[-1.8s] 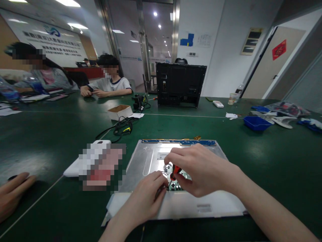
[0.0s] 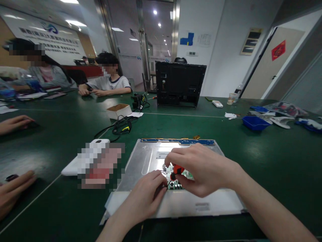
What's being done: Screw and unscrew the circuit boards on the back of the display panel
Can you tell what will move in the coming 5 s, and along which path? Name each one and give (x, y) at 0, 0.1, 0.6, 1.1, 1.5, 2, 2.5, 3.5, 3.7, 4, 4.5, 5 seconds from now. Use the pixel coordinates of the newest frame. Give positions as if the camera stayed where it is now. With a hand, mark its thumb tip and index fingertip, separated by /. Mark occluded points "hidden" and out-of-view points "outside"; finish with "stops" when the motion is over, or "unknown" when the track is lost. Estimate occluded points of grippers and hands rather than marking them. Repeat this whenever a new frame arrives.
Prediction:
orange and black screwdriver: (175, 173) (174, 173) (174, 173) (174, 170) (173, 171) (174, 170) (174, 170) (175, 167) (174, 167) (173, 169) (175, 170) (176, 171)
right hand: (180, 179)/(169, 172) (179, 178)/(168, 171) (179, 177)/(171, 171) (173, 174)/(170, 169) (177, 174)/(168, 168) (177, 173)/(166, 164) (179, 173)/(168, 164) (173, 173)/(173, 166) (171, 173)/(172, 166) (170, 175)/(167, 165) (167, 181)/(174, 172) (168, 179)/(172, 170)

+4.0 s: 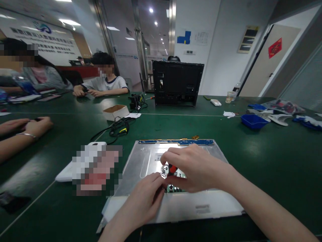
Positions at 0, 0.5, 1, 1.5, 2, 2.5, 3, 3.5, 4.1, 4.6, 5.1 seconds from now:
right hand: (168, 179)/(165, 169) (165, 185)/(172, 175) (166, 183)/(170, 173) (168, 177)/(171, 170) (167, 180)/(170, 171) (168, 178)/(171, 169) (167, 178)/(172, 170) (167, 177)/(164, 167) (168, 177)/(166, 170) (173, 179)/(161, 174) (171, 187)/(165, 177)

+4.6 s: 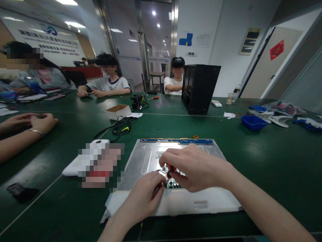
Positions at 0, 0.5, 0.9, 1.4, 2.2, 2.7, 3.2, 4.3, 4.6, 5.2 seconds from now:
orange and black screwdriver: (170, 169) (171, 173) (171, 172) (172, 174) (166, 174) (168, 172) (169, 174) (172, 168) (170, 172) (172, 168)
right hand: (173, 174)/(162, 169) (171, 181)/(165, 172) (170, 179)/(168, 171) (174, 178)/(170, 173) (163, 174)/(160, 169) (163, 173)/(162, 169) (165, 175)/(166, 174) (167, 169)/(168, 166) (169, 179)/(168, 172) (165, 176)/(169, 167)

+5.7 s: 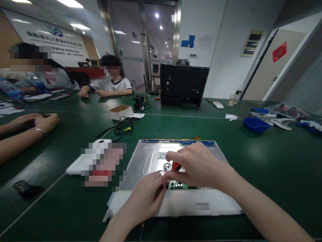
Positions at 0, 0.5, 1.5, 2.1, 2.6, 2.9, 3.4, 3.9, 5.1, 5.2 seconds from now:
right hand: (166, 174)/(173, 167) (167, 173)/(172, 168) (168, 175)/(171, 166) (171, 178)/(166, 170) (172, 172)/(170, 169) (169, 175)/(169, 167) (173, 173)/(169, 165) (173, 173)/(168, 165) (167, 177)/(170, 167) (167, 174)/(173, 168)

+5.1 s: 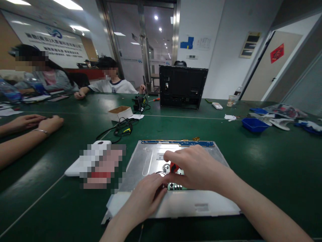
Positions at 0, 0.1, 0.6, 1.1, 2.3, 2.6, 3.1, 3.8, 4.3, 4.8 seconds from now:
right hand: (166, 178)/(169, 168) (166, 175)/(172, 169) (168, 173)/(170, 167) (170, 172)/(171, 167) (169, 173)/(170, 167) (169, 175)/(169, 167) (169, 175)/(170, 168) (173, 173)/(167, 166) (169, 170)/(168, 164) (169, 170)/(166, 165)

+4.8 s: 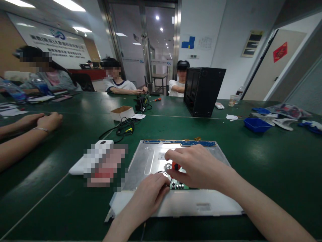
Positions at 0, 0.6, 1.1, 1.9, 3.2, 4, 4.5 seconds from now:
orange and black screwdriver: (176, 167) (175, 170) (175, 168) (175, 168) (175, 169) (182, 159) (196, 133)
left hand: (165, 188)/(169, 189) (166, 188)/(169, 189) (165, 187)/(169, 188) (165, 188)/(170, 189) (165, 189)/(170, 189) (165, 189)/(170, 189) (161, 184)/(164, 184)
right hand: (171, 169)/(169, 164) (176, 174)/(166, 165) (175, 172)/(166, 164) (172, 171)/(167, 163) (170, 174)/(168, 164) (175, 162)/(175, 153) (191, 139)/(203, 133)

